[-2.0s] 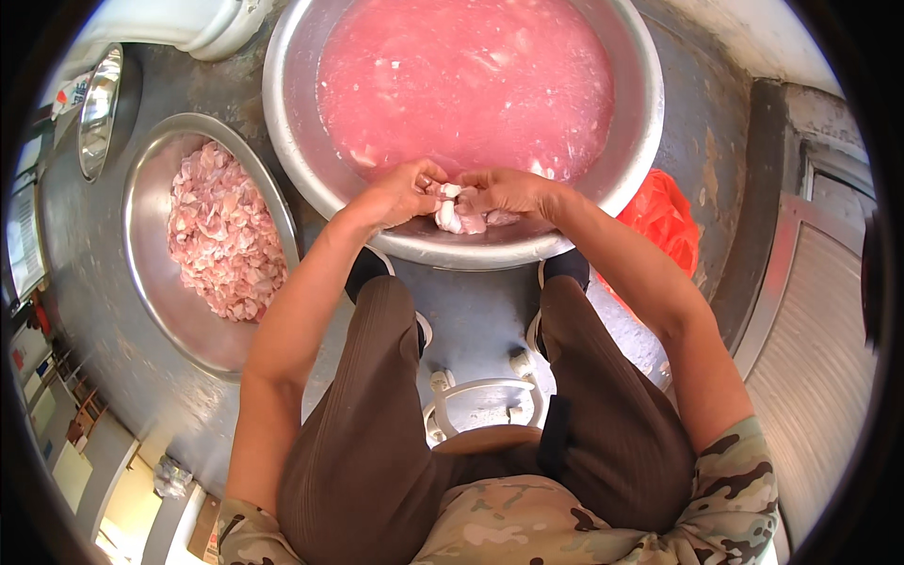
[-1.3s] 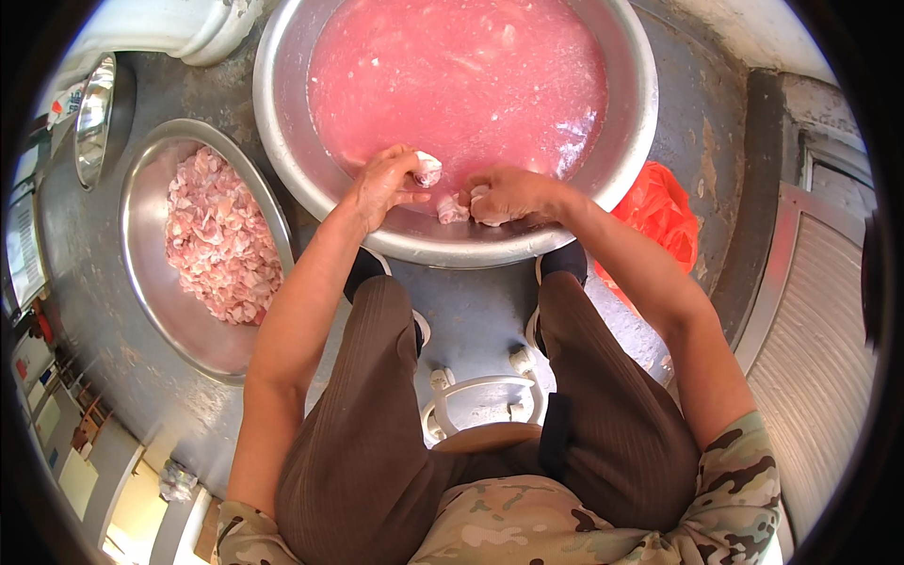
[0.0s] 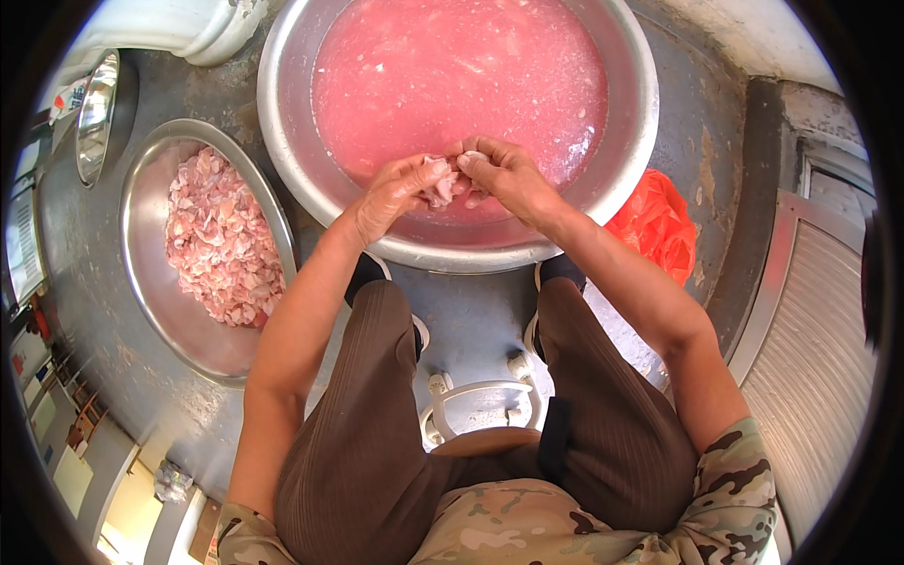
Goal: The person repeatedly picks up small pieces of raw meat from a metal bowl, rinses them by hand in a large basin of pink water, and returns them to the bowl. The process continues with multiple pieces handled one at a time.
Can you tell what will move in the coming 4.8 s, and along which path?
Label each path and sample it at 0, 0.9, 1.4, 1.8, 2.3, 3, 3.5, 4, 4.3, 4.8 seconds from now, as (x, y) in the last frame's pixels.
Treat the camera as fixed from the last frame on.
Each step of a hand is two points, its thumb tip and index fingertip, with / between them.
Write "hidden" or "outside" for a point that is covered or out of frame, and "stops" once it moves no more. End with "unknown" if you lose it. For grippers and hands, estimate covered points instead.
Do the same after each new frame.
handful of raw meat pieces: (444, 182) (425, 174) (432, 173) (429, 171) (424, 170) (417, 165) (411, 164) (406, 166) (427, 164) (427, 167)
left hand: (438, 169)/(452, 170) (425, 153)/(440, 157) (423, 173)/(452, 166) (416, 165)/(448, 162) (413, 152)/(444, 155) (426, 159)/(426, 147) (414, 157)/(426, 143) (416, 152)/(419, 139) (435, 163)/(438, 146) (422, 158)/(434, 155)
right hand: (460, 156)/(450, 160) (443, 165)/(444, 157) (458, 151)/(458, 166) (456, 160)/(456, 163) (491, 139)/(469, 128) (457, 183)/(442, 129) (451, 158)/(447, 152) (470, 143)/(454, 141) (457, 147)/(452, 159) (462, 131)/(450, 160)

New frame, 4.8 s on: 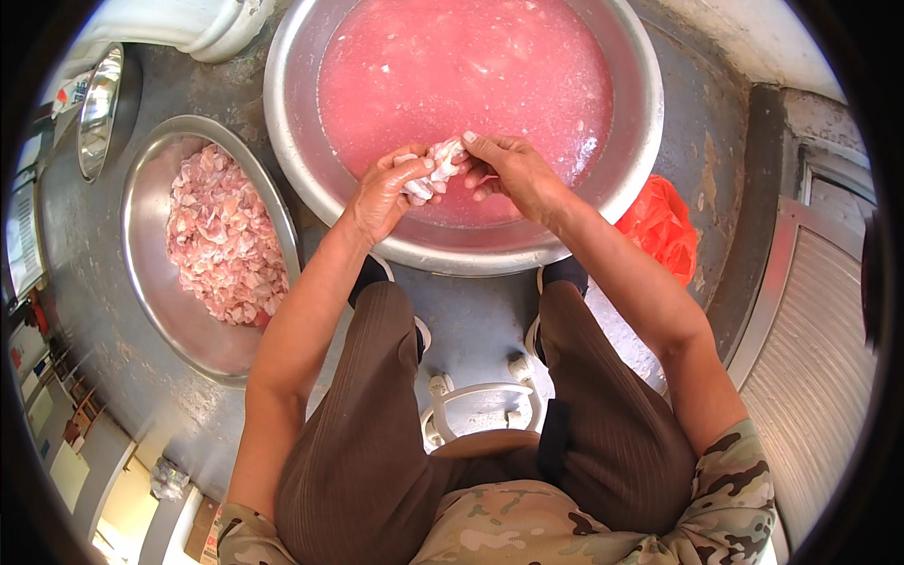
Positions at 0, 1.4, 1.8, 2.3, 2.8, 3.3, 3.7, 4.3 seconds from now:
handful of raw meat pieces: (435, 168) (442, 186) (437, 186) (428, 185) (437, 182) stops
left hand: (431, 159)/(442, 157) (449, 189)/(465, 152) (436, 179)/(461, 149) (442, 167)/(440, 160) (452, 179)/(451, 166) (446, 172)/(449, 163) (445, 182)/(444, 164) (446, 184)/(448, 145)
right hand: (471, 133)/(458, 162) (464, 195)/(457, 179) (478, 215)/(469, 206) (483, 167)/(467, 162) (471, 170)/(463, 147) (479, 153)/(471, 140) (472, 172)/(466, 153) (494, 198)/(483, 174)

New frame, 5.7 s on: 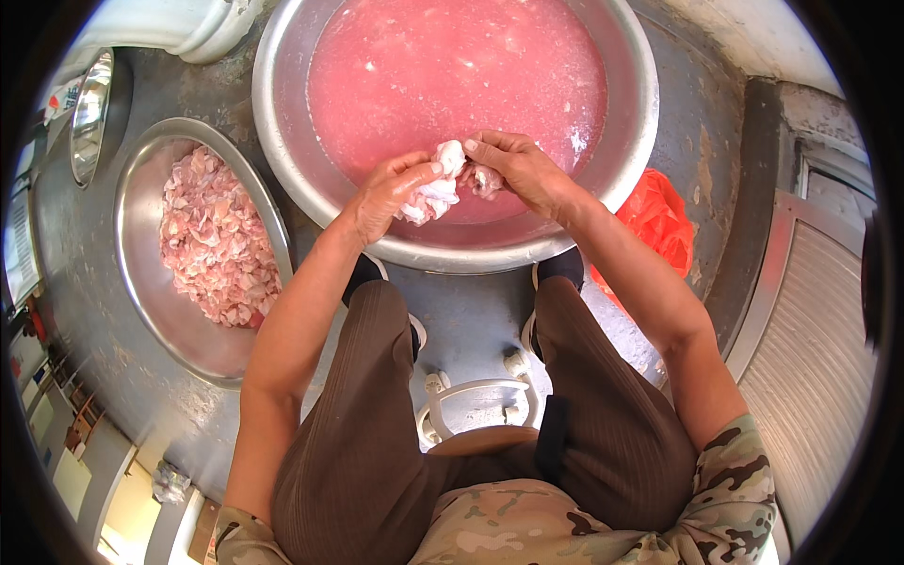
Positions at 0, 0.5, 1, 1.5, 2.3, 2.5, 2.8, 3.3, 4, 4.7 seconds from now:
handful of raw meat pieces: (434, 186) (371, 184) hidden hidden hidden hidden hidden hidden hidden hidden
small clump of raw meat: (484, 179) (495, 164) (475, 150) (444, 162) (437, 173) (438, 175) (444, 159) (427, 162) (420, 171) hidden
left hand: (441, 164)/(452, 170) (344, 153)/(365, 143) (301, 169)/(293, 147) (428, 170)/(437, 166) (412, 171)/(421, 167) (422, 166)/(444, 164) (424, 153)/(447, 154) (435, 171)/(441, 153) (407, 159)/(419, 151) (407, 181)/(411, 167)
right hand: (467, 143)/(458, 161) (489, 127)/(473, 144) (484, 159)/(462, 123) (469, 161)/(457, 128) (495, 129)/(480, 133) (493, 126)/(479, 140) (457, 211)/(457, 206) (458, 172)/(468, 154) (496, 150)/(508, 129) (457, 182)/(451, 179)

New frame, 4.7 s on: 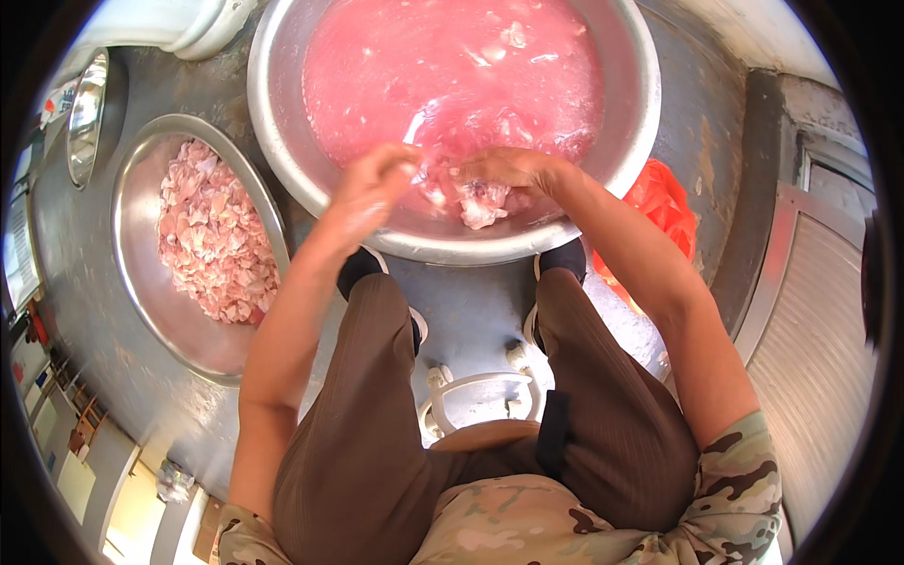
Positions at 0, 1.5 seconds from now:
clump of pink raw meat: (482, 203) (474, 156)
left hand: (408, 172)/(412, 158) (447, 166)/(453, 164)
right hand: (459, 173)/(453, 171) (483, 147)/(483, 149)

